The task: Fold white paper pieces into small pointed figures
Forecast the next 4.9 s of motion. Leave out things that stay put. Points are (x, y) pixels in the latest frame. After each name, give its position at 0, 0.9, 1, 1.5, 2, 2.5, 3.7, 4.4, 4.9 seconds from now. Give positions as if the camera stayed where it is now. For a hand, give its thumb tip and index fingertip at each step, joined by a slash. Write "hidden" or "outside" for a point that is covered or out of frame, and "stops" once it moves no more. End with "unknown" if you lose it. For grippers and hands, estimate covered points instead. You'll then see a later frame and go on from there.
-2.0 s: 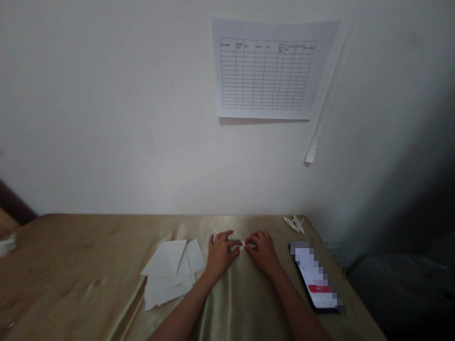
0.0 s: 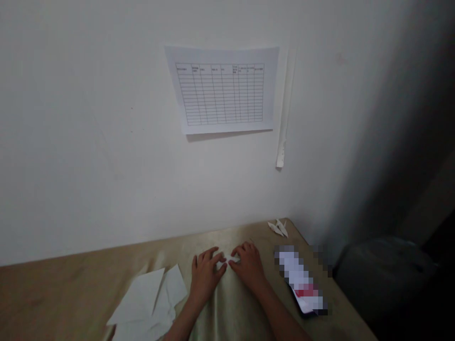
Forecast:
left hand: (222, 266)/(225, 261) (218, 268)/(225, 261) (217, 268)/(225, 262) (220, 270)/(225, 263) (219, 268)/(228, 264) (223, 267)/(231, 254) (223, 268)/(229, 257) (226, 264)/(228, 262) (227, 265)/(229, 263)
right hand: (231, 262)/(232, 256) (236, 263)/(232, 258) (237, 263)/(232, 257) (240, 264)/(232, 259) (241, 264)/(233, 261) (241, 261)/(232, 260) (236, 264)/(227, 258) stops

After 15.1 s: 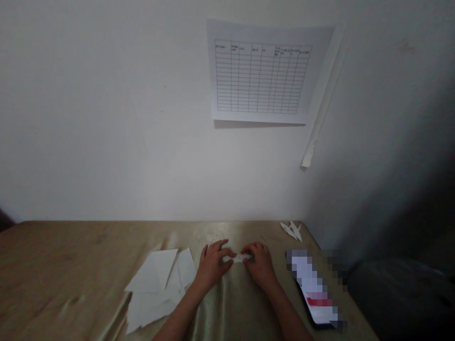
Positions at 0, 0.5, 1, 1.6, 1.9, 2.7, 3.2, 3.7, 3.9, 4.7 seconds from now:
small folded white paper: (237, 259) (238, 258) (238, 257) (239, 258) (239, 258) (234, 258) (243, 246) (238, 249) stops
left hand: (227, 261)/(234, 256) (228, 263)/(235, 256) (235, 260)/(236, 257) (229, 262)/(235, 256) (229, 263)/(236, 256) (232, 263)/(235, 258) (232, 255)/(230, 247) (233, 254)/(234, 252) stops

